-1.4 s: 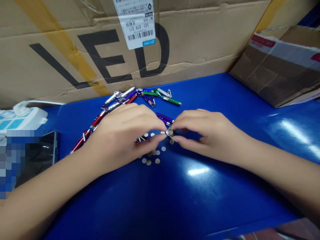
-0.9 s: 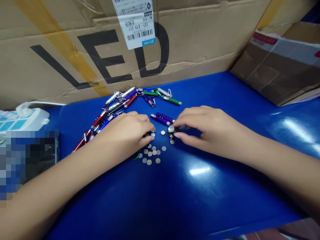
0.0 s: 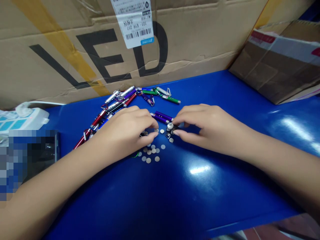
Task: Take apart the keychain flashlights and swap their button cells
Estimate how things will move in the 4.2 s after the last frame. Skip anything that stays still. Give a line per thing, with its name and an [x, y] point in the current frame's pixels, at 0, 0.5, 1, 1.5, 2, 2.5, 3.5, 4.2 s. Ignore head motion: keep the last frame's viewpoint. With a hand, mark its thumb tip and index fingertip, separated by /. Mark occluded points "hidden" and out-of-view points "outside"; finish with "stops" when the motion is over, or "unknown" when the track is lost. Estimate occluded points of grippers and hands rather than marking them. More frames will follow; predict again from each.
black keychain flashlight: [178, 126] [177, 126] [178, 126] [178, 126] [178, 127] [178, 128] [178, 134] [178, 130]
left hand: [158, 132]/[157, 130] [158, 137]/[159, 134] [161, 145]/[162, 144] [160, 143]/[159, 146] [160, 144]/[158, 143] [159, 143]/[157, 149] [161, 130]/[162, 135] [162, 129]/[164, 127]
right hand: [176, 133]/[171, 128] [177, 132]/[172, 129] [178, 131]/[173, 129] [177, 132]/[173, 129] [177, 132]/[172, 129] [177, 133]/[172, 130] [176, 137]/[171, 135] [178, 135]/[172, 131]

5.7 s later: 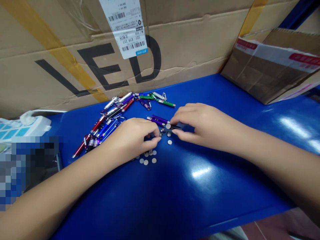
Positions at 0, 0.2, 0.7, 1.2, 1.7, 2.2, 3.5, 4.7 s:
black keychain flashlight: [176, 127] [176, 127] [174, 131] [173, 129] [173, 129] [173, 129] [174, 133] [169, 129]
silver flashlight end cap: [162, 133] [158, 133] [156, 127] [163, 127] [164, 127] [163, 127] [162, 131] [161, 129]
left hand: [159, 137]/[157, 140] [155, 135]/[154, 138] [155, 132]/[154, 129] [160, 130]/[161, 127] [161, 129]/[165, 126] [161, 129]/[161, 127] [161, 133]/[162, 135] [159, 129]/[158, 130]
right hand: [174, 130]/[171, 128] [174, 131]/[171, 129] [171, 135]/[168, 132] [172, 134]/[171, 132] [172, 134]/[169, 131] [172, 133]/[167, 131] [168, 125]/[180, 145] [167, 128]/[170, 135]

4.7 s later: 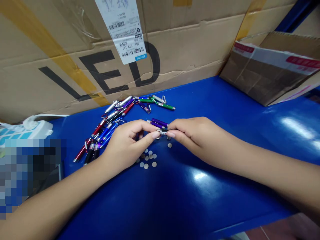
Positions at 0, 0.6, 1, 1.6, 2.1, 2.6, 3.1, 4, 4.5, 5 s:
black keychain flashlight: [168, 133] [166, 132] [177, 129] [179, 131] [179, 136] [180, 142] stops
purple keychain flashlight: [160, 122] [160, 122] [160, 122] [160, 122] [161, 122] [160, 125] [162, 127] [162, 129] stops
silver flashlight end cap: [161, 133] [162, 131] [166, 129] [172, 130] hidden hidden hidden hidden hidden hidden
left hand: [158, 133]/[158, 134] [159, 130]/[158, 132] [153, 141]/[155, 140] [153, 156]/[152, 157] [152, 156]/[150, 157] [148, 127]/[151, 124] [152, 129]/[154, 124] [153, 134]/[153, 131] [149, 134]/[150, 134] [150, 137]/[153, 135]
right hand: [166, 132]/[170, 139] [165, 133]/[170, 142] [171, 131]/[171, 132] [177, 133]/[175, 130] [165, 125]/[162, 122] [171, 127]/[164, 127] [169, 129]/[163, 129] [167, 132]/[160, 130] stops

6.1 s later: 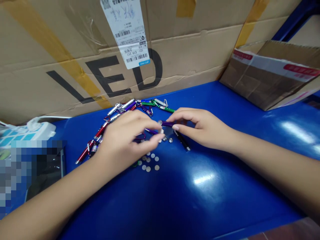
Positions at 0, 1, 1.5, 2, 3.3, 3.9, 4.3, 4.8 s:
purple keychain flashlight: [169, 124] [168, 129] [167, 129] [167, 128] [166, 131] [165, 133] [166, 132] [166, 131]
silver button cell: hidden hidden hidden hidden [153, 151] [156, 135] [157, 132] [159, 131]
left hand: [161, 132]/[160, 130] [157, 135]/[158, 131] [154, 136]/[158, 133] [151, 134]/[152, 134] [149, 151]/[151, 154] [154, 134]/[154, 136] [150, 132]/[155, 135] [145, 130]/[150, 130]
right hand: [174, 126]/[166, 124] [172, 130]/[165, 129] [172, 131]/[165, 130] [173, 129]/[166, 128] [172, 132]/[166, 132] [171, 133]/[165, 134] [172, 132]/[165, 133] [172, 131]/[165, 132]

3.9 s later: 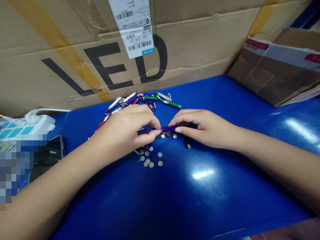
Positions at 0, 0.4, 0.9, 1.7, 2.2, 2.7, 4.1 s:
silver button cell: [161, 131] [162, 127] [163, 127] [163, 125] hidden hidden hidden
left hand: [158, 129]/[158, 131] [154, 127]/[160, 130] [149, 125]/[154, 125] [156, 133]/[156, 130] [165, 134]/[166, 125] [137, 128]/[137, 129] [154, 128]/[156, 114]
right hand: [176, 128]/[169, 130] [177, 128]/[169, 128] [177, 127]/[170, 127] [178, 125]/[171, 125] [177, 128]/[170, 129] [178, 124]/[170, 123] [177, 128]/[170, 129]

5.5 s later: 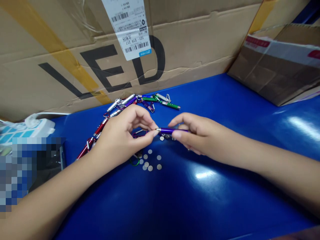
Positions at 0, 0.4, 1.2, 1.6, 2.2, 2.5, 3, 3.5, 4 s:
purple keychain flashlight: [169, 131] [170, 130] [171, 131] [170, 133] [169, 131] [171, 126] [181, 124] [177, 128] [175, 133]
purple carabiner clip: [139, 134] [139, 134] [139, 134] [139, 134] [141, 132] [151, 127] [167, 137] [170, 145] [169, 145]
silver flashlight end cap: [158, 130] [159, 130] [159, 130] [159, 131] [160, 130] [162, 125] [172, 117] [169, 120] [165, 128]
left hand: [156, 133]/[150, 125] [157, 134]/[149, 130] [153, 133]/[139, 133] [155, 131]/[148, 125] [138, 130]/[135, 133] [147, 127]/[150, 126] [166, 141]/[169, 136] [167, 149]/[157, 152] [166, 149]/[155, 150]
right hand: [171, 133]/[173, 136] [172, 129]/[178, 139] [171, 134]/[177, 142] [170, 133]/[176, 146] [170, 133]/[175, 142] [171, 128]/[177, 137] [169, 132]/[180, 141] [168, 136]/[180, 144] [168, 140]/[180, 147]

